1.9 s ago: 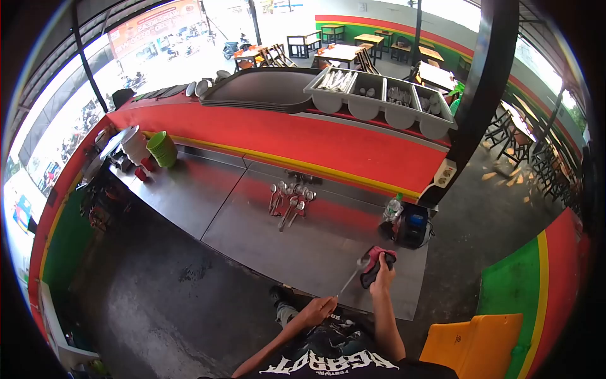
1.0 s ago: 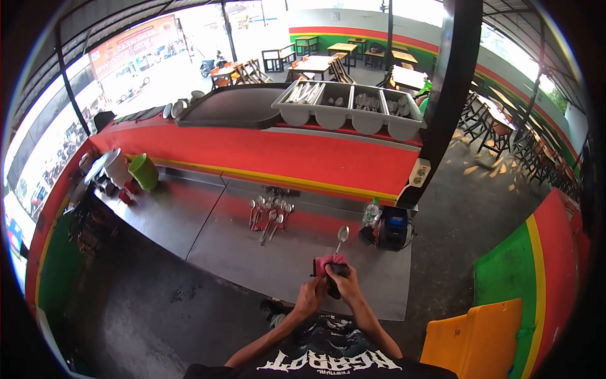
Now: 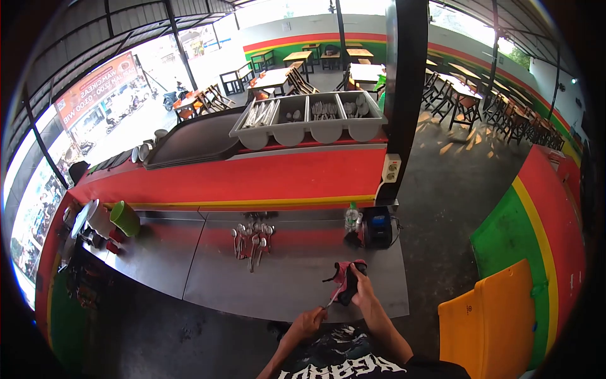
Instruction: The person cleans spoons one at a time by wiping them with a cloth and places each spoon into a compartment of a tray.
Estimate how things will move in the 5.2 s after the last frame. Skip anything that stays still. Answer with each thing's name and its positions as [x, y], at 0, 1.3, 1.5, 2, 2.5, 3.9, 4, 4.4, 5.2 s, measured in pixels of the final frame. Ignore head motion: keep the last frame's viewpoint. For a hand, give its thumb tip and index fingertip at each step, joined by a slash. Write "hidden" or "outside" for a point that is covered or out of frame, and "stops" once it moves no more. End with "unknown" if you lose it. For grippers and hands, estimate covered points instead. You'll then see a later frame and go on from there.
pink and black cloth: [347, 280] [323, 288] [312, 289] [299, 278] [303, 276] [303, 276] [303, 276] [303, 276] [297, 281]
long metal spoon: [337, 292] [305, 275] [290, 269] [247, 239] [260, 173] [280, 117] [280, 118] hidden hidden
left hand: [323, 314]/[323, 316] [306, 275]/[307, 274] [291, 267]/[294, 270] [238, 222]/[243, 225] [257, 164]/[259, 164] [279, 106]/[278, 111] [280, 106]/[279, 110] [273, 106]/[276, 106] [259, 260]/[254, 257]
right hand: [353, 265]/[349, 268] [309, 287]/[310, 282] [297, 289]/[298, 283] [286, 269]/[296, 255] [267, 199]/[269, 194] [281, 119]/[289, 117] [281, 119]/[289, 117] [283, 111]/[286, 109] [288, 290]/[289, 270]

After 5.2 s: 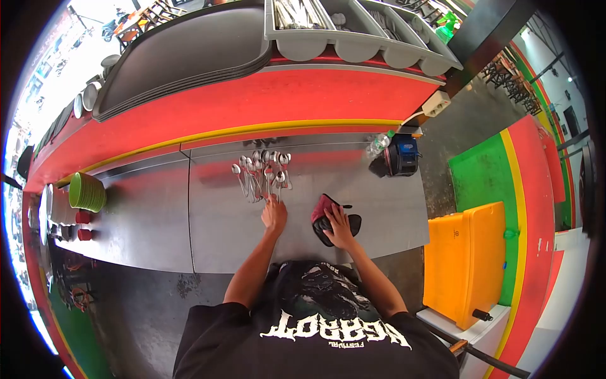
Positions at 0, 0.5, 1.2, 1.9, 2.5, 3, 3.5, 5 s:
pink and black cloth: [331, 220] [325, 221] [294, 228] [306, 225] [308, 230] [307, 233] [295, 242] [308, 227]
metal spoon: [280, 186] [281, 207] [283, 231] [288, 238] [292, 230] [296, 231] [285, 239] [296, 231]
left hand: [283, 202]/[275, 199] [283, 217]/[278, 216] [282, 240]/[283, 236] [282, 252]/[286, 250] [289, 250]/[291, 250] [294, 250]/[293, 247] [281, 229]/[279, 229] [297, 241]/[296, 237]
right hand: [324, 232]/[325, 209] [318, 227]/[321, 213] [286, 230]/[289, 228] [299, 221]/[302, 220] [316, 223]/[308, 221] [303, 232]/[305, 229] [287, 244]/[289, 237] [301, 231]/[305, 221]

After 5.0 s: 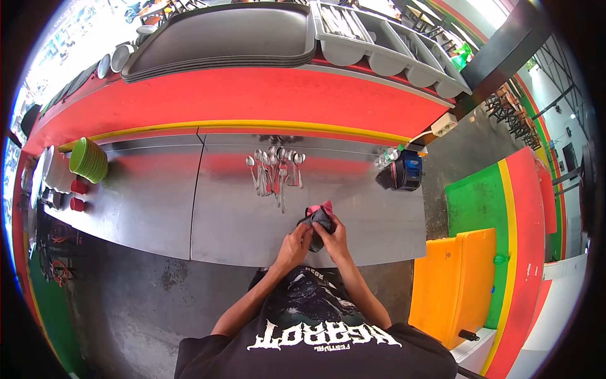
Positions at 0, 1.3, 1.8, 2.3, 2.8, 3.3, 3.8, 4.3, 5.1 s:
pink and black cloth: [320, 222] [314, 234] [329, 217] [304, 243] [296, 238] [299, 234] [298, 237] [319, 238] [350, 225]
metal spoon: [311, 223] [307, 232] [294, 237] [297, 227] [276, 216] [289, 220] [287, 219] [295, 210] [389, 132]
left hand: [310, 232]/[309, 229] [301, 238]/[301, 251] [291, 243]/[293, 246] [292, 230]/[297, 238] [273, 218]/[281, 217] [290, 221]/[298, 216] [289, 221]/[295, 219] [294, 208]/[301, 207] [392, 125]/[387, 132]
right hand: [315, 223]/[318, 215] [316, 227]/[313, 226] [344, 207]/[332, 203] [311, 233]/[298, 232] [304, 230]/[294, 229] [297, 232]/[294, 223] [292, 237]/[292, 228] [317, 242]/[315, 228] [397, 164]/[393, 157]

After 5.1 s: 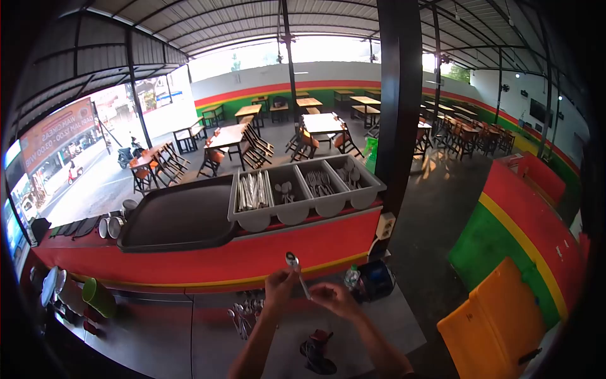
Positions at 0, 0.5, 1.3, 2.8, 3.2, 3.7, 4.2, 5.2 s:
pink and black cloth: [318, 352] [318, 352] [318, 352] [299, 358] [297, 360] [289, 353] [273, 365] [299, 340]
metal spoon: [298, 275] [289, 186] [291, 191] hidden hidden hidden hidden hidden
long metal spoon: hidden hidden hidden hidden [251, 334] [265, 345] [274, 368] [278, 358]
left hand: [297, 269]/[298, 275] [282, 173]/[280, 179] [289, 175]/[286, 182] [261, 344]/[254, 343] [255, 340]/[253, 343] [258, 361]/[261, 360] [270, 374]/[274, 373] [269, 370]/[272, 370]
right hand: [313, 297]/[311, 292] [299, 195]/[298, 190] [299, 193]/[301, 191] [290, 361]/[297, 350] [289, 363]/[295, 353] [283, 353]/[291, 346] [267, 362]/[268, 354] [296, 329]/[305, 325]

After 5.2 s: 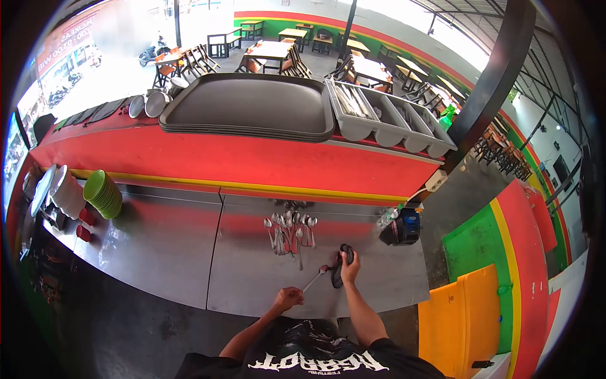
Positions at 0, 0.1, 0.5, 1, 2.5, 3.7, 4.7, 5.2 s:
pink and black cloth: [342, 264] [343, 262] [308, 292] [324, 282] [332, 285] [322, 281] [314, 283] [328, 268]
left hand: [301, 293]/[302, 293] [300, 292]/[302, 292] [300, 295]/[297, 290] [301, 291]/[303, 292] [293, 287]/[291, 290] [299, 292]/[295, 302] stops
right hand: [344, 252]/[351, 249] [345, 253]/[352, 249] [301, 299]/[303, 288] [318, 278]/[322, 270] [339, 272]/[339, 272] [317, 276]/[319, 270] [307, 287]/[309, 279] [324, 268]/[328, 262]

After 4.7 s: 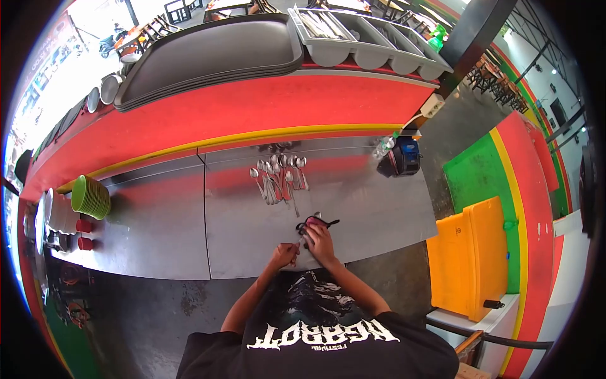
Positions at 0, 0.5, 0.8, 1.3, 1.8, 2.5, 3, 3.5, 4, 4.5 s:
pink and black cloth: [313, 229] [326, 210] [331, 208] [312, 235] stops
long metal spoon: [306, 234] [306, 228] [305, 227] [312, 217] [329, 207] [391, 86] [367, 24] [364, 26] [367, 36] [371, 38]
left hand: [298, 245]/[297, 255] [297, 242]/[297, 253] [294, 243]/[295, 253] [303, 236]/[307, 245] [324, 212]/[324, 215] [398, 87]/[392, 86] [367, 21]/[362, 24] [364, 28]/[356, 29] [366, 29]/[360, 29] [371, 28]/[365, 27]
right hand: [305, 236]/[307, 227] [321, 212]/[324, 204] [325, 208]/[336, 198] [312, 230]/[310, 228] [331, 217]/[329, 218] [389, 113]/[386, 110] [376, 34]/[378, 38] stops

